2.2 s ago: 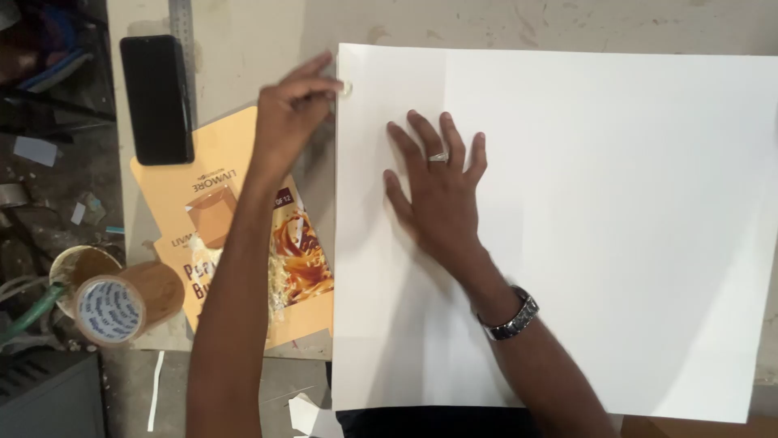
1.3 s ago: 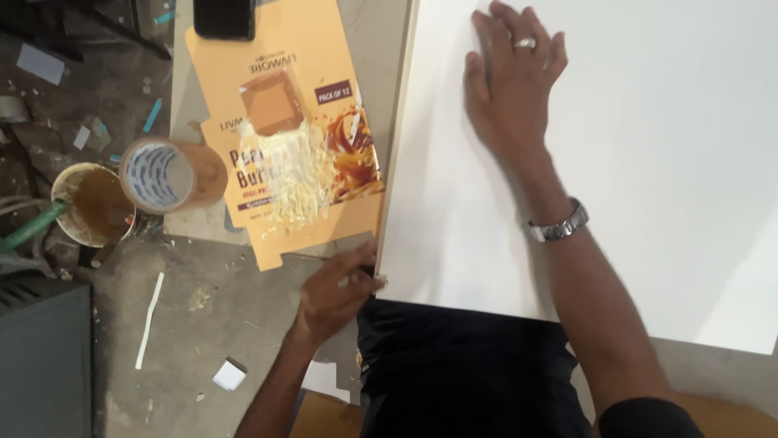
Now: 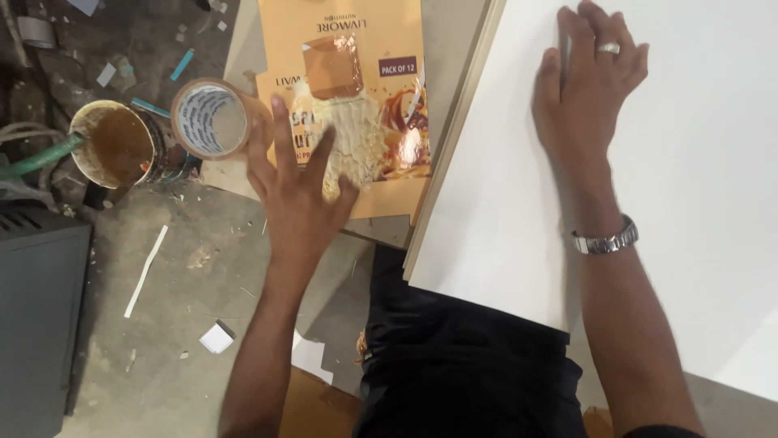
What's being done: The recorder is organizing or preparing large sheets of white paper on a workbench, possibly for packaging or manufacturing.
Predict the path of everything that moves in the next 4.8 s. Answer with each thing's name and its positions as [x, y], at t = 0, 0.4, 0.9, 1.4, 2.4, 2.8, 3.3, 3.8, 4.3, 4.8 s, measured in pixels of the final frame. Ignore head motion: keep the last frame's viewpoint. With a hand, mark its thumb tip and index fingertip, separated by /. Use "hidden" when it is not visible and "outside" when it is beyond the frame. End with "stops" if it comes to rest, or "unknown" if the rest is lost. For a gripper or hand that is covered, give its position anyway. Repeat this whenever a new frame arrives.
large white printed paper sheet: [638, 152] [638, 152] [638, 152] [638, 152] [638, 152] [638, 152] [638, 152] [638, 152] [718, 158] outside
left hand: [341, 181]/[334, 137] [354, 156]/[343, 115] [414, 76]/[445, 41] outside [423, 218]/[440, 210] [391, 315]/[416, 308] [395, 326]/[419, 318] [444, 292]/[420, 229] [434, 200]/[387, 146] [483, 213]/[471, 164]
right hand: [553, 58]/[565, 16] [557, 54]/[570, 12] [551, 57]/[564, 18] [537, 69]/[557, 26] [562, 66]/[576, 28] [558, 71]/[576, 31] [567, 85]/[571, 60] [482, 325]/[496, 257] [578, 252]/[579, 218] outside

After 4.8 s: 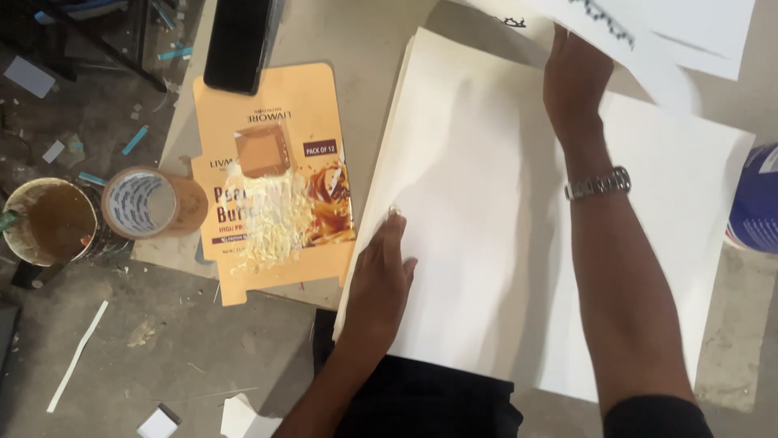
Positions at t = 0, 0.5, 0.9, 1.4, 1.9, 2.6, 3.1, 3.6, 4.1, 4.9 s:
large white printed paper sheet: [620, 36] [602, 4] [567, 9] outside outside outside outside hidden hidden hidden
left hand: [412, 261]/[396, 218] [412, 263]/[397, 223] [408, 266]/[398, 225] [403, 264]/[392, 219] [294, 216]/[274, 186] [299, 213]/[316, 181] [407, 68]/[419, 40] [408, 54]/[422, 38] [413, 52]/[427, 33] [378, 166]/[394, 162]
right hand: [557, 23]/[566, 18] [561, 11]/[568, 19] [498, 26]/[513, 5] [435, 153]/[441, 135] [453, 151]/[457, 126] [455, 149]/[461, 125] [447, 151]/[455, 120] [449, 152]/[459, 122] stops

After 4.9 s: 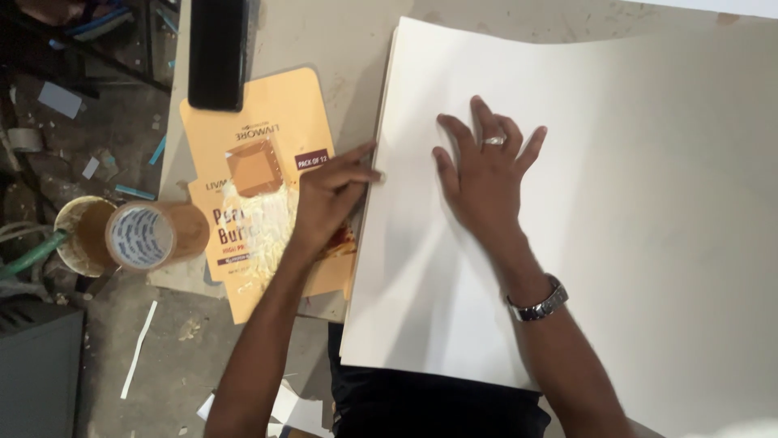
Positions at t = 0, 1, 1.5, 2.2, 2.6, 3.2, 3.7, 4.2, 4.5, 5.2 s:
left hand: [361, 180]/[376, 175] [320, 342]/[344, 342] [326, 346]/[350, 342] [332, 347]/[323, 352] [358, 94]/[394, 53] [357, 62]/[393, 36] [366, 196]/[380, 194] [339, 359]/[337, 360] [385, 408]/[404, 393] [429, 411]/[428, 347]
right hand: [436, 156]/[444, 123] [438, 167]/[447, 137] [442, 169]/[446, 138] [440, 164]/[448, 134] [436, 164]/[449, 129] [435, 169]/[447, 134] [439, 166]/[451, 133] [439, 169]/[451, 136] [450, 173]/[456, 147] [457, 424]/[458, 347]

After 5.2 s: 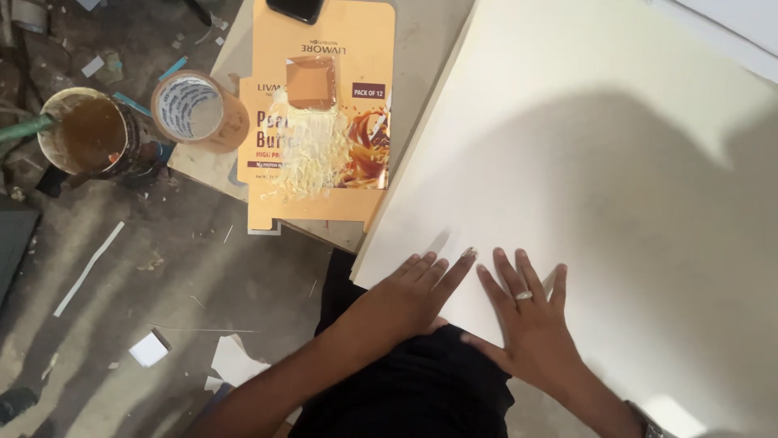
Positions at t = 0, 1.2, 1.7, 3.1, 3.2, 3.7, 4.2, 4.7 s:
large white printed paper sheet: [590, 213] [653, 129] outside outside outside outside outside outside
left hand: [443, 326]/[466, 251] [457, 293]/[456, 261] [455, 278]/[460, 226] [450, 280]/[455, 230] [449, 279]/[455, 229] [449, 254]/[455, 209] [451, 198]/[445, 143] [441, 163]/[417, 103]
right hand: [463, 349]/[483, 271] [595, 199]/[605, 178] outside outside [555, 3]/outside [540, 27]/outside stops

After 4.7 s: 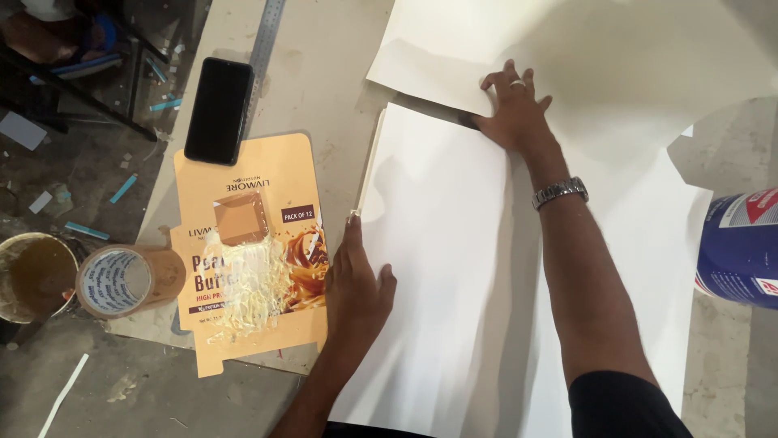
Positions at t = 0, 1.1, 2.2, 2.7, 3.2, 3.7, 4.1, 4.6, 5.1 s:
large white printed paper sheet: [583, 67] [595, 57] [553, 174] stops
left hand: [386, 268]/[353, 219] [396, 273]/[399, 232] [401, 266]/[401, 224] [347, 319]/[341, 286] [257, 288]/[241, 253] [269, 276]/[262, 243] [258, 299]/[258, 278] [277, 348]/[276, 330] [266, 296]/[287, 265]
right hand: [467, 120]/[483, 86] [463, 116]/[484, 85] [427, 219]/[434, 200] [423, 235]/[429, 212] [419, 232]/[427, 209] [419, 230]/[427, 207] [421, 229]/[430, 206] [422, 229]/[431, 206] [424, 223]/[434, 200]

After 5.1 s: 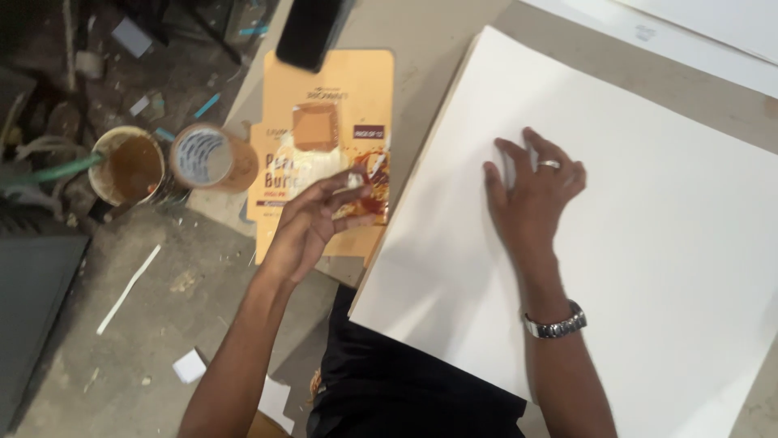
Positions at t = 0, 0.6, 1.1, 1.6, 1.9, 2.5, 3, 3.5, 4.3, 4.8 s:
left hand: [327, 209]/[351, 182] [452, 60]/[467, 38] [456, 55]/[471, 38] [457, 52]/[475, 33] [448, 69]/[463, 57] [449, 62]/[466, 49] [403, 168]/[420, 164] [351, 311]/[361, 307] [291, 284]/[291, 244] [311, 208]/[305, 170]
right hand: [488, 168]/[502, 145] [469, 170]/[493, 138] [471, 170]/[494, 138] [472, 169]/[497, 138] [474, 170]/[499, 138] [473, 171]/[498, 139] [479, 171]/[498, 142] [481, 179]/[502, 154] stops

